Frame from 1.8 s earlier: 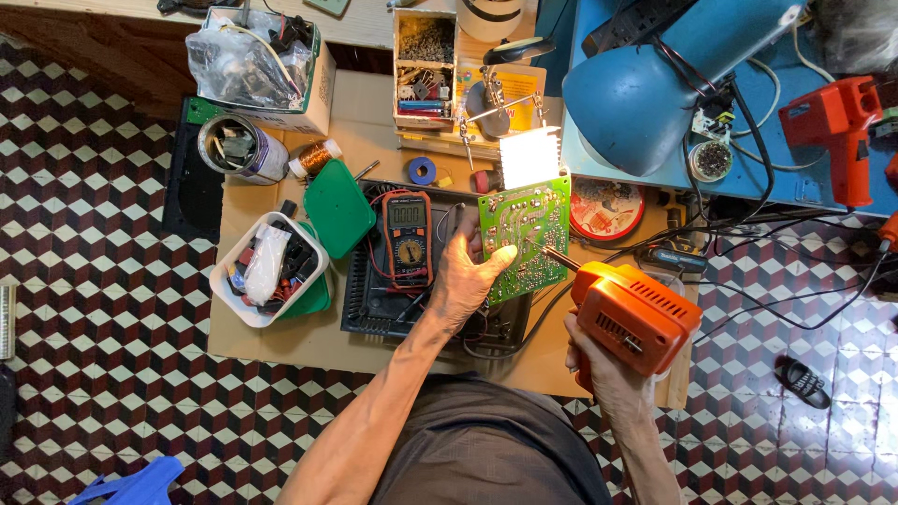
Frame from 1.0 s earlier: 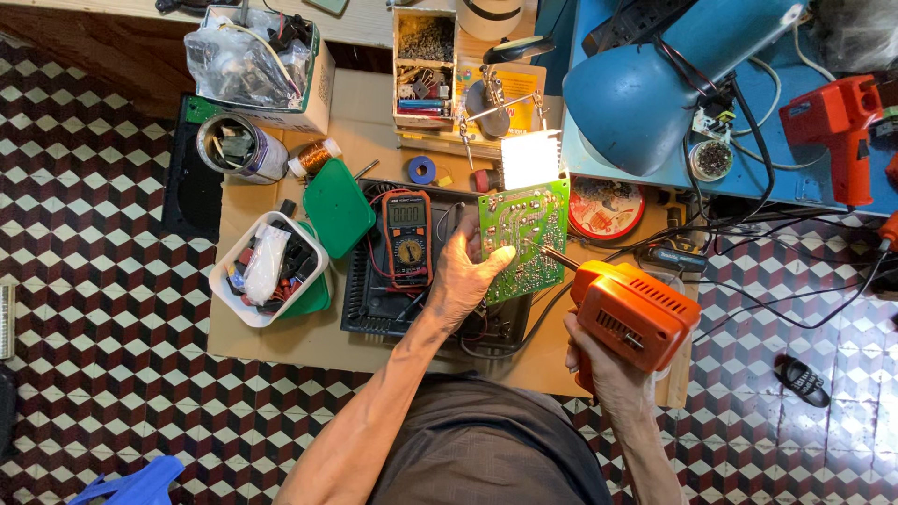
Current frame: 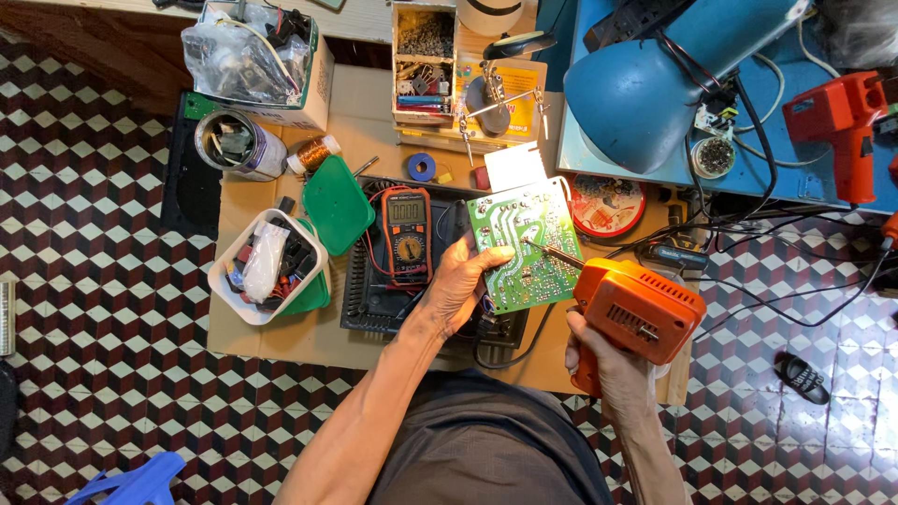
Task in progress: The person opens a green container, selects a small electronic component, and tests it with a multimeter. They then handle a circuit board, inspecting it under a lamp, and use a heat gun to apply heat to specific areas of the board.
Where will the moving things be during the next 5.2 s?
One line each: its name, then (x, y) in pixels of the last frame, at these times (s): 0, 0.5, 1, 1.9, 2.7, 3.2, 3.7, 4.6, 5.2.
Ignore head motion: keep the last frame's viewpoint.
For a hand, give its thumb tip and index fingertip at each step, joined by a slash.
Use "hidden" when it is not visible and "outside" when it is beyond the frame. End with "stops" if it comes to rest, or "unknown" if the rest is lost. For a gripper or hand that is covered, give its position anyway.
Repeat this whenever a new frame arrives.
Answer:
green circuit board with heatsink: (525, 245) (531, 241) (520, 247) (508, 251) (509, 254) (507, 254) (517, 235) stops
orange soldering gun: (637, 311) (672, 320) (797, 263) (781, 220) (787, 220) (781, 217) (807, 233) (609, 305) (602, 306)
left hand: (506, 252)/(507, 228) (507, 243)/(512, 223) (498, 248)/(505, 233) (493, 248)/(497, 234) (494, 249)/(497, 237) (493, 249)/(495, 236) (506, 240)/(509, 220) (488, 247)/(494, 228) (486, 249)/(486, 226)
right hand: (574, 319)/(580, 317) (605, 321)/(605, 304) (726, 248)/(729, 250) (721, 212)/(727, 217) (726, 208)/(726, 212) (722, 209)/(722, 213) (739, 221)/(744, 226) (548, 318)/(552, 316) (542, 320)/(548, 313)

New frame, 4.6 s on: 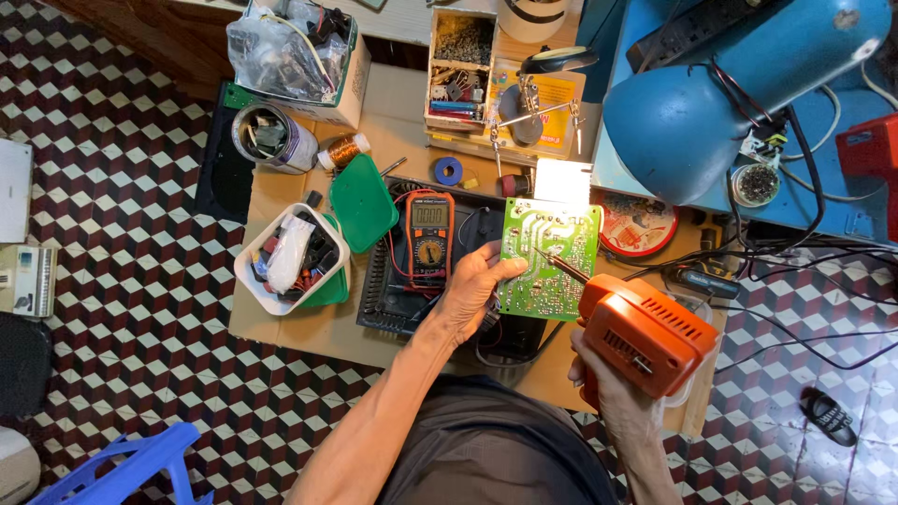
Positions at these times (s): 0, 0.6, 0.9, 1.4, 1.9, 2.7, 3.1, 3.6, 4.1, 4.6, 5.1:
green circuit board with heatsink: (549, 260) (547, 258) (547, 259) (562, 261) (530, 270) (546, 274) (551, 277) (553, 278) stops
orange soldering gun: (643, 334) (635, 334) (633, 335) (643, 333) (818, 303) (806, 269) stops
left hand: (522, 264)/(527, 245) (520, 267)/(520, 242) (520, 269)/(523, 243) (526, 264)/(533, 244) (509, 266)/(516, 253) (528, 267)/(532, 259) (535, 269)/(535, 262) (537, 269)/(538, 262) stops
right hand: (578, 341)/(582, 339) (572, 342)/(578, 335) (570, 342)/(575, 334) (576, 338)/(582, 331) (756, 277)/(752, 282) (749, 251)/(749, 251) (749, 252)/(751, 252) (745, 251)/(745, 251) (754, 249)/(754, 249) (747, 253)/(748, 256) (750, 251)/(748, 256)

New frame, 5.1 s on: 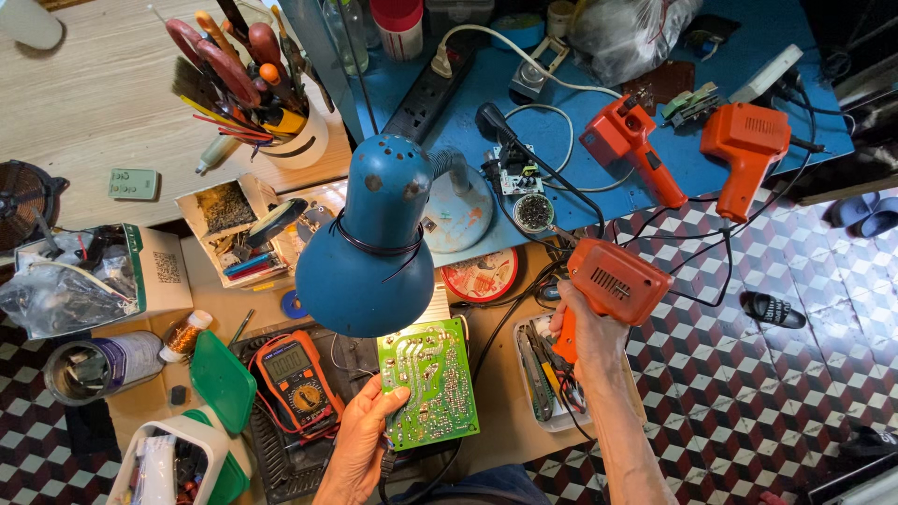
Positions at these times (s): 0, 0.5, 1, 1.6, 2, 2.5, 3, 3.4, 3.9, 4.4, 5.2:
green circuit board with heatsink: (428, 383) (429, 383) (428, 385) (428, 385) (428, 386) (426, 385) (426, 386) (426, 386) (429, 386) (429, 365) (417, 378)
orange soldering gun: (615, 282) (615, 282) (619, 280) (623, 284) (619, 277) (617, 283) (616, 284) (616, 284) (624, 292) (558, 404) (533, 421)
left hand: (402, 390)/(411, 372) (404, 390)/(411, 372) (402, 392)/(409, 372) (403, 392)/(411, 374) (402, 394)/(410, 375) (401, 392)/(409, 374) (402, 391)/(411, 374) (403, 393)/(411, 374) (407, 389)/(417, 369) (402, 386)/(404, 355) (400, 401)/(392, 366)
right hand: (563, 286)/(567, 287) (562, 287)/(568, 287) (568, 287)/(573, 285) (569, 291)/(574, 290) (567, 284)/(572, 286) (563, 285)/(568, 287) (562, 288)/(567, 289) (563, 290)/(569, 289) (572, 296)/(577, 286) (500, 432)/(499, 406) (481, 451)/(484, 412)

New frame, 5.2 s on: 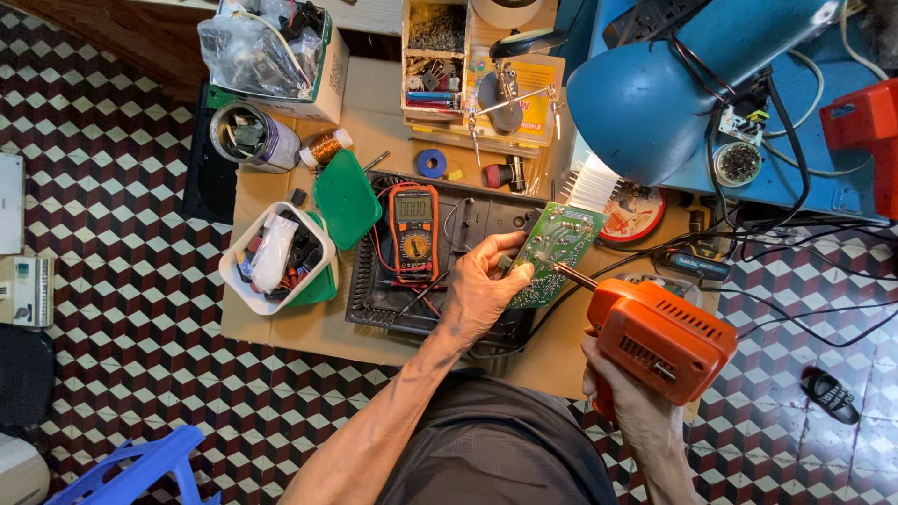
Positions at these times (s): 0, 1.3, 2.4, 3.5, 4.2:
green circuit board with heatsink: (553, 255) (538, 240) stops
orange soldering gun: (657, 339) (633, 330) stops
left hand: (530, 268)/(528, 237) (509, 257)/(508, 225) stops
right hand: (588, 345)/(601, 315) (565, 335)/(572, 342) (562, 337)/(570, 337) (561, 337)/(565, 331) (562, 338)/(568, 329)

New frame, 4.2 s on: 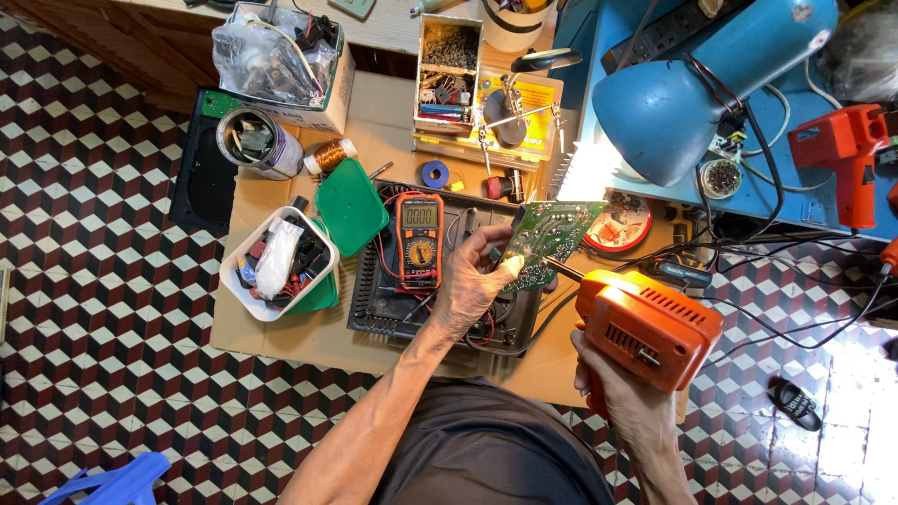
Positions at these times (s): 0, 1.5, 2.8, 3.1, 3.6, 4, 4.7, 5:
green circuit board with heatsink: (549, 245) (535, 257) (551, 272) (549, 273) (551, 277) (551, 278) (554, 276) (559, 267)
orange soldering gun: (645, 330) (741, 344) (773, 263) (781, 267) (771, 264) (768, 267) (790, 288) (709, 335)
left hand: (521, 261)/(520, 235) (501, 254)/(512, 249) (533, 260)/(533, 252) (530, 261)/(530, 255) (533, 265)/(531, 259) (535, 267)/(534, 260) (539, 268)/(540, 259) (530, 260)/(537, 253)
right hand: (581, 340)/(584, 331) (664, 330)/(669, 317) (722, 246)/(717, 251) (728, 249)/(725, 255) (722, 246)/(716, 256) (723, 252)/(712, 253) (732, 272)/(724, 274) (642, 334)/(640, 321)

